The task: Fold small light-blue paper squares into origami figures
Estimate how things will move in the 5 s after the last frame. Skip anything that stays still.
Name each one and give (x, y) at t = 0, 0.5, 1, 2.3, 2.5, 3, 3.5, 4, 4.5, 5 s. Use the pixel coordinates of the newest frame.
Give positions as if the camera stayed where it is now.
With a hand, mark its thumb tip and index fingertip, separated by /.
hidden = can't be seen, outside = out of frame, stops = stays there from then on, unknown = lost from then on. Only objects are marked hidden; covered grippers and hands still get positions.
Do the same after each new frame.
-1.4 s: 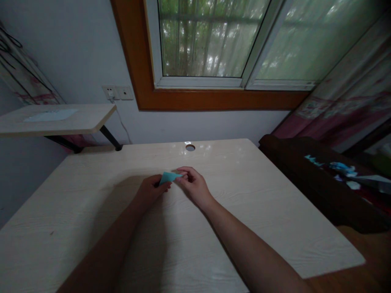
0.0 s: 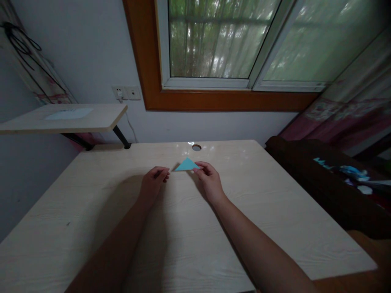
small light-blue origami paper: (188, 165) (182, 174) (182, 174) (183, 179) (182, 179) (180, 178) (180, 181) stops
left hand: (168, 170)/(169, 172) (174, 178)/(175, 178) (176, 181)/(176, 177) (183, 190)/(182, 177) (183, 189)/(182, 177) (180, 186)/(181, 174) (181, 187)/(184, 177) stops
right hand: (195, 169)/(195, 164) (188, 175)/(187, 170) (187, 176)/(186, 171) (186, 180)/(185, 169) (186, 180)/(185, 169) (185, 179)/(184, 177) (183, 183)/(183, 181) stops

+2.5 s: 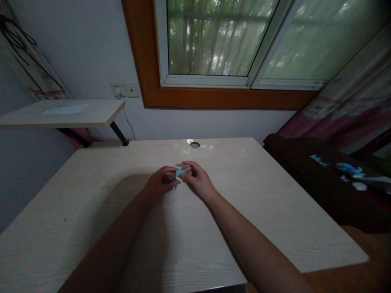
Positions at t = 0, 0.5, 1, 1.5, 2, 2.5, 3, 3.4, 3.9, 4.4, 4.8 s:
right hand: (182, 174)/(182, 164) (181, 174)/(181, 172) (179, 177)/(180, 176) (180, 175)/(180, 176) (179, 177)/(179, 176) (181, 176)/(180, 176) stops

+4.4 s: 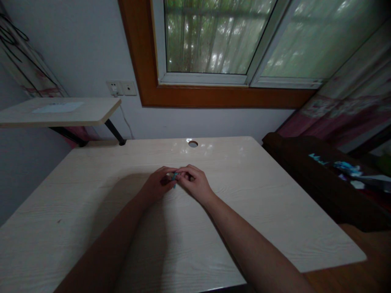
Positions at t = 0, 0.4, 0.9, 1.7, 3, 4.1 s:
small light-blue origami paper: (174, 177) (174, 177) (175, 177) (175, 178) (175, 176) (168, 170)
left hand: (176, 182)/(179, 171) (175, 182)/(178, 172) (176, 182)/(179, 172) (176, 182)/(179, 171) (176, 181)/(179, 172) (165, 169)/(161, 157)

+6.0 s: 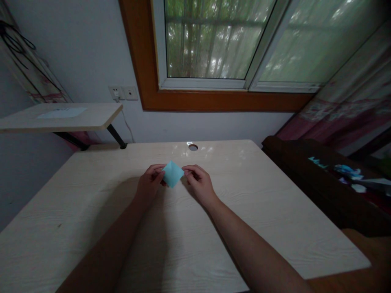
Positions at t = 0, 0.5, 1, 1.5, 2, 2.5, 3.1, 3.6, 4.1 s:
small light-blue origami paper: (172, 173) (173, 174) (175, 173) (176, 172) (173, 174) (174, 176) (176, 182) (174, 175) (174, 176)
left hand: (165, 172)/(165, 167) (167, 173)/(167, 169) (168, 181)/(171, 174) (169, 179)/(170, 174) (171, 182)/(167, 178) (172, 181)/(169, 169) (174, 181)/(173, 178) (169, 175)/(167, 170) (170, 175)/(167, 171)
right hand: (187, 173)/(182, 169) (185, 180)/(177, 173) (187, 178)/(180, 172) (181, 180)/(177, 174) (178, 180)/(177, 181) (177, 180)/(179, 181) (179, 179)/(181, 178) (180, 178)/(179, 173) (178, 179)/(177, 180)

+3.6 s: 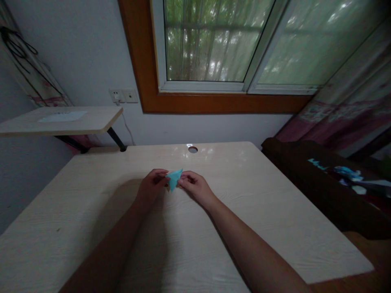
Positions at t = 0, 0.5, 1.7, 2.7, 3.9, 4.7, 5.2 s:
left hand: (169, 178)/(167, 173) (169, 178)/(167, 174) (169, 179)/(170, 175) (172, 181)/(170, 172) (172, 182)/(171, 183) stops
right hand: (179, 181)/(179, 176) (178, 183)/(177, 183) (178, 182)/(177, 184) (177, 183)/(178, 183) (178, 184)/(182, 186) (181, 179)/(183, 183) (179, 181)/(183, 186)

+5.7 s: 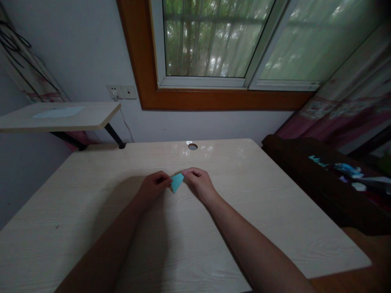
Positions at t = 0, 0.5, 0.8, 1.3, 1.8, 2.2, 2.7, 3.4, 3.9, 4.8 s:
small light-blue origami paper: (177, 181) (176, 181) (176, 177) (175, 176) (174, 174) (172, 172) (169, 168) (177, 177) (179, 178) (180, 178)
left hand: (172, 180)/(169, 183) (171, 179)/(170, 181) (170, 177)/(170, 180) (170, 176)/(169, 179) (168, 174)/(168, 177) (167, 172)/(166, 175) (163, 169)/(163, 174) (172, 178)/(170, 181) (173, 181)/(172, 179) (173, 180)/(175, 174)
right hand: (183, 172)/(182, 174) (182, 174)/(178, 176) (175, 182)/(174, 183) (177, 179)/(178, 184) (175, 183)/(176, 188) (175, 181)/(174, 186) (175, 185)/(174, 188) (176, 180)/(175, 179) (178, 178)/(177, 180) (178, 178)/(178, 178)

